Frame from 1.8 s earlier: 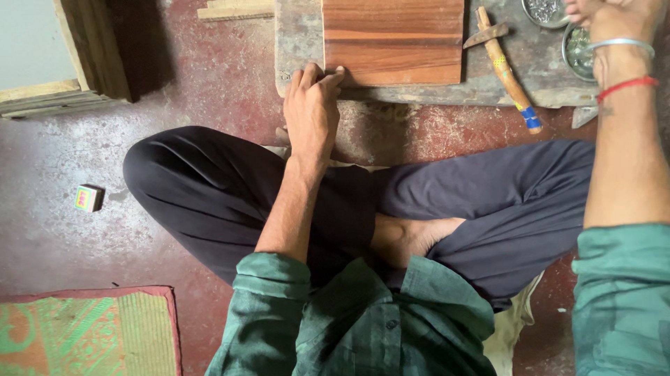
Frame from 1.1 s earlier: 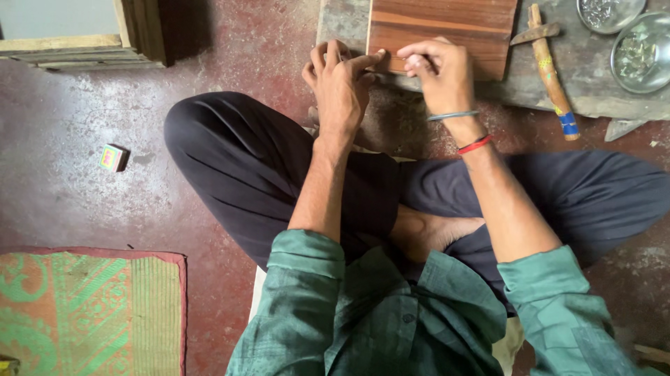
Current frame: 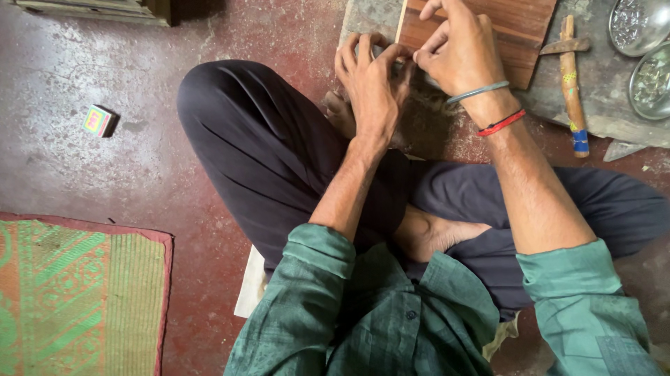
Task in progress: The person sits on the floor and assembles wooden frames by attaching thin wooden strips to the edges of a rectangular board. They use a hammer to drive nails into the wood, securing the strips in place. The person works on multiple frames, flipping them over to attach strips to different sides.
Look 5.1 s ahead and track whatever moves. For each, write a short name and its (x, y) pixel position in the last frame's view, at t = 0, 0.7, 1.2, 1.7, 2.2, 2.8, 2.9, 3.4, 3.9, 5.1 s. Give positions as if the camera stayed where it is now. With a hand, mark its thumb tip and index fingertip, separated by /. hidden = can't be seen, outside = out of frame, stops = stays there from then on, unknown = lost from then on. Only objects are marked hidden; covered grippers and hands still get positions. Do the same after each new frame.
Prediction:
small wooden-handled hammer: (572, 86) (572, 86) (572, 86) (572, 86) (572, 86) (572, 86) (572, 86) (572, 86) (592, 76) (447, 65)
left hand: (409, 66)/(406, 53) (416, 64)/(406, 54) (417, 59)/(409, 52) (417, 61)/(406, 51) (418, 61)/(402, 55) (419, 66)/(406, 61) (419, 67)/(405, 62) (418, 69)/(403, 67) (425, 69)/(410, 66) (418, 66)/(405, 63)
right hand: (418, 49)/(425, 12) (418, 52)/(426, 12) (426, 58)/(426, 25) (425, 53)/(432, 44) (425, 55)/(432, 46) (424, 56)/(433, 50) (424, 56)/(433, 50) (577, 81)/(600, 59) (591, 88)/(593, 73) (448, 73)/(454, 49)

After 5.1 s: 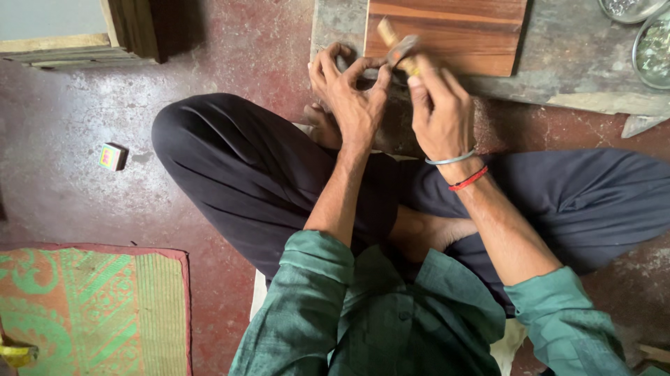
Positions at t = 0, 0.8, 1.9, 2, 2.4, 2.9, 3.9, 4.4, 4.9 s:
small wooden-handled hammer: (412, 69) (408, 71) (427, 73) (441, 76) (446, 86) (399, 86) (372, 89) (377, 86) (395, 74)
left hand: (391, 70)/(378, 67) (388, 71)/(375, 68) (384, 75)/(374, 70) (378, 78)/(373, 69) (371, 61)/(358, 45) (370, 59)/(321, 31) stops
right hand: (415, 77)/(419, 51) (413, 78)/(416, 52) (426, 79)/(429, 55) (436, 86)/(440, 67) (439, 100)/(443, 76) (405, 92)/(417, 58) (396, 89)/(409, 57) (399, 83)/(406, 55) (414, 83)/(430, 52)

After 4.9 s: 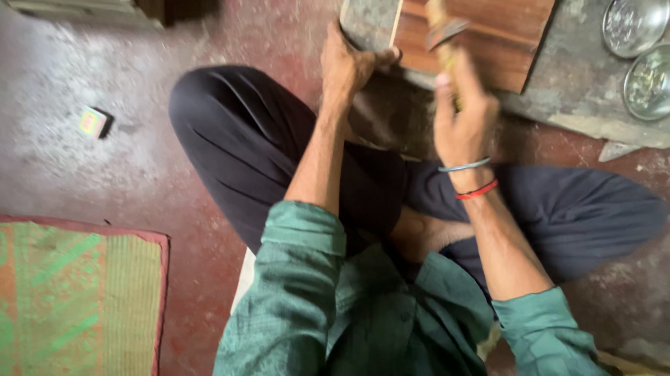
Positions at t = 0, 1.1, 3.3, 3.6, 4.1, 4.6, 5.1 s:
small wooden-handled hammer: (449, 63) (591, 71) (594, 94) stops
small metal nail: hidden hidden hidden hidden (474, 76) (452, 116) (459, 91)
left hand: (393, 53)/(343, 19) (395, 71)/(397, 18) (390, 61)/(417, 40) (409, 66)/(424, 41) (458, 81)/(467, 66) (445, 123)/(449, 112) (452, 101)/(446, 92)
right hand: (445, 80)/(462, 53) (563, 91)/(586, 65) unknown

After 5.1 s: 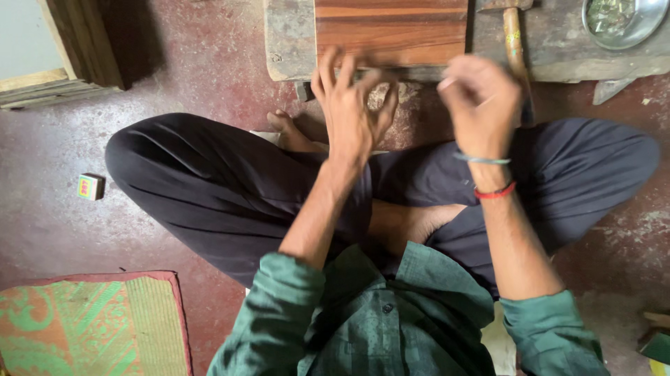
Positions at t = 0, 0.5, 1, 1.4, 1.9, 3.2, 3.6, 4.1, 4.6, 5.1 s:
small wooden-handled hammer: (515, 50) (517, 46) (460, 52) (412, 68) (425, 61) (422, 41) (413, 41) (417, 60) (399, 71) (408, 60)
small metal nail: (396, 77) (404, 60) (401, 62) (397, 63) (400, 59) (397, 62) stops
left hand: (392, 90)/(383, 82) (397, 66)/(388, 68) (399, 67)/(391, 68) (397, 70)/(389, 68) (398, 67)/(390, 67) (400, 66)/(389, 63) (401, 66)/(388, 66) (396, 65)/(388, 69) stops
right hand: (443, 84)/(452, 64) (497, 60)/(524, 27) (468, 65)/(470, 39) (424, 83)/(424, 54) (432, 78)/(435, 51) (401, 56)/(419, 36) (398, 58)/(413, 36) (422, 72)/(429, 47) (410, 80)/(414, 49) (417, 77)/(422, 45)

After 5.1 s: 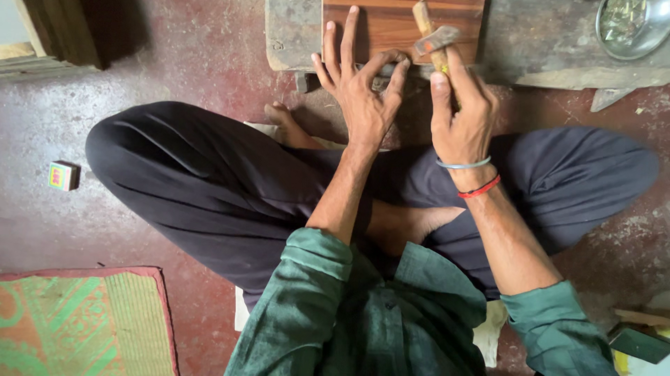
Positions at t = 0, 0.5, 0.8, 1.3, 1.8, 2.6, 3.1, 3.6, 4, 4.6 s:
small wooden-handled hammer: (441, 64) (442, 70) (448, 67) (430, 73) (427, 73) (460, 72) (426, 76) (437, 66) (438, 66) (426, 74)
right hand: (436, 79)/(444, 46) (439, 82)/(447, 53) (442, 82)/(450, 50) (432, 80)/(440, 50) (428, 81)/(436, 53) (455, 82)/(468, 52) (431, 80)/(437, 49) (435, 78)/(441, 44) (432, 80)/(439, 49) (426, 85)/(434, 56)

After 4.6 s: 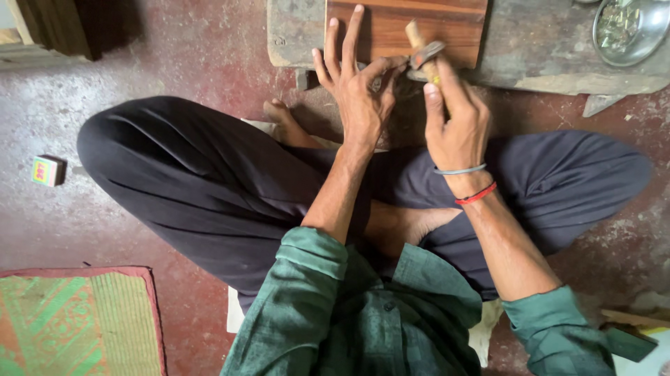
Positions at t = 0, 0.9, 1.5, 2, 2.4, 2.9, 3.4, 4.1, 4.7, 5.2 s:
small wooden-handled hammer: (431, 73) (449, 63) (427, 67) (433, 63) (428, 59) (448, 46) (457, 57) (479, 60) (472, 59) (550, 80)
reddish-brown wood-grain board: (404, 25) (404, 25) (404, 25) (404, 25) (404, 25) (404, 25) (404, 25) (404, 25) outside outside
left hand: (401, 69)/(398, 68) (347, 79)/(381, 44) (349, 77)/(380, 44) (346, 81)/(380, 42) (346, 82)/(379, 39) (347, 82)/(378, 38) (352, 84)/(382, 40) (350, 59)/(350, 37) (351, 56)/(355, 33) (390, 58)/outside
right hand: (431, 84)/(440, 55) (442, 78)/(451, 48) (427, 75)/(434, 46) (435, 70)/(441, 47) (433, 70)/(445, 44) (443, 71)/(454, 41) (442, 75)/(455, 46) (442, 71)/(488, 40) (447, 63)/(481, 49) (499, 80)/(547, 71)

